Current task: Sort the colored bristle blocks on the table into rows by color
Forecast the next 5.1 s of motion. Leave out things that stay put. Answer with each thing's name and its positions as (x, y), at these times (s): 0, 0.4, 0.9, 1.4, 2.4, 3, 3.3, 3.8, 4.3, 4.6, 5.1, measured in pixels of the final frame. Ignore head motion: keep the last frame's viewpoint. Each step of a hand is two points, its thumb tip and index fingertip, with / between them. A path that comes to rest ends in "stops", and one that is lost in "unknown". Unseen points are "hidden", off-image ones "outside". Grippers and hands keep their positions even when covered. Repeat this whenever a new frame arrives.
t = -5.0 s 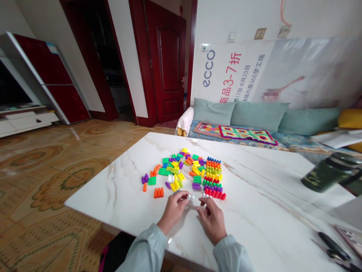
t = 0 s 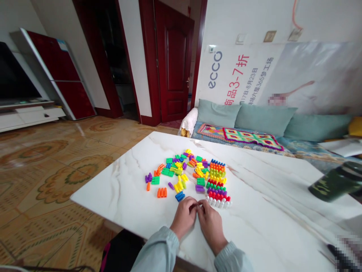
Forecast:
left hand: (194, 207)/(199, 208) (194, 208)/(200, 209) (194, 208)/(200, 209) (194, 207)/(200, 208) (195, 207)/(200, 208) (183, 187)/(186, 184) (193, 166)/(197, 159) (201, 167)/(206, 163) (201, 163)/(201, 163) (207, 166)/(208, 164) (187, 164)/(189, 158)
right hand: (200, 206)/(197, 206) (200, 207)/(197, 207) (201, 207)/(198, 207) (201, 207)/(198, 205) (201, 206)/(198, 204) (184, 198)/(180, 198) (177, 203)/(170, 203) (174, 205)/(171, 203) (172, 205)/(169, 202) (175, 206)/(173, 196) (176, 201)/(171, 202)

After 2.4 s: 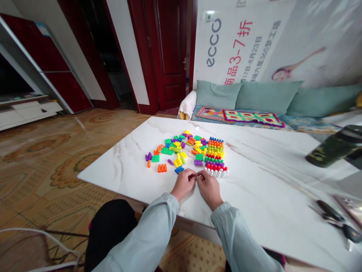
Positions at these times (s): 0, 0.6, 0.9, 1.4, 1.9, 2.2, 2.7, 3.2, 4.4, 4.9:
left hand: (194, 178)/(198, 178) (181, 160)/(184, 158) (191, 143)/(195, 136) (200, 145)/(205, 142) (200, 141)/(200, 141) (206, 144)/(207, 142) (185, 142)/(187, 136) (172, 168)/(165, 154) (183, 164)/(188, 157) (190, 177)/(191, 155)
right hand: (199, 177)/(197, 176) (183, 171)/(179, 172) (177, 176)/(171, 176) (175, 178)/(172, 176) (173, 178)/(169, 175) (176, 179)/(173, 171) (176, 174)/(171, 175) (185, 164)/(181, 163) (232, 163)/(236, 159) (192, 158)/(195, 149)

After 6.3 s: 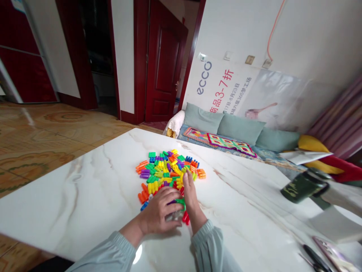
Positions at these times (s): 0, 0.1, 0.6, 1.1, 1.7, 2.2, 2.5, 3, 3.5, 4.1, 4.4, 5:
pile of colored bristle blocks: (168, 178) (166, 179) (163, 175) (158, 173) (168, 162) (161, 170) (160, 170) (159, 171) (154, 171) (152, 170) (152, 167) (155, 172)
left hand: (182, 226)/(184, 208) (182, 236)/(186, 217) (171, 200)/(176, 199) (184, 212)/(187, 201) (200, 171)/(196, 167) (188, 173)/(188, 170) (188, 170)/(185, 169) (187, 173)/(187, 173) (176, 203)/(179, 192) (185, 189)/(188, 178) (181, 173)/(177, 170) (179, 157)/(177, 153)
right hand: (185, 173)/(185, 169) (189, 173)/(184, 168) (205, 184)/(205, 182) (205, 183)/(203, 181) (204, 184)/(202, 180) (206, 183)/(203, 182) stops

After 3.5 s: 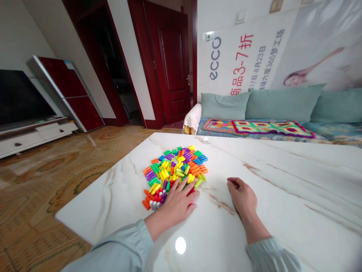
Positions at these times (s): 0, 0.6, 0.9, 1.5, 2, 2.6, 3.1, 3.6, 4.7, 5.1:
pile of colored bristle blocks: (173, 172) (171, 171) (173, 168) (178, 172) (171, 174) (171, 174) (173, 172) (174, 174) (190, 181) (197, 186)
left hand: (197, 206)/(200, 194) (206, 190)/(208, 177) (200, 172)/(196, 169) (195, 155)/(194, 150) (157, 217)/(149, 190) (140, 180)/(143, 175) (168, 206)/(177, 191) (148, 155)/(149, 153) (184, 167)/(187, 165) (196, 168)/(198, 165)
right hand: (231, 183)/(229, 182) (231, 182)/(228, 182) (231, 183)/(228, 182) (231, 182)/(228, 182) (226, 183)/(225, 182) (205, 192)/(209, 178) (205, 191)/(207, 184) (208, 187)/(210, 178) (201, 181)/(206, 171) (212, 184)/(217, 173)

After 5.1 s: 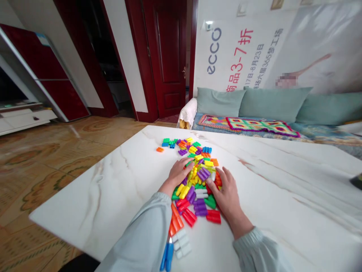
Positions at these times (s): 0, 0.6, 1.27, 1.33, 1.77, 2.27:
blue bristle block: (167, 257) (184, 222) (190, 224) (190, 224) hidden hidden
left hand: (194, 164)/(195, 160) (184, 158)/(192, 160) (187, 162)/(191, 160) (184, 160)/(188, 158) (189, 139)/(185, 136) (208, 148)/(204, 146)
right hand: (210, 180)/(215, 169) (182, 235)/(180, 237) (225, 161)/(221, 159) (226, 161)/(221, 160) (229, 159)/(222, 160) (227, 159)/(225, 156)

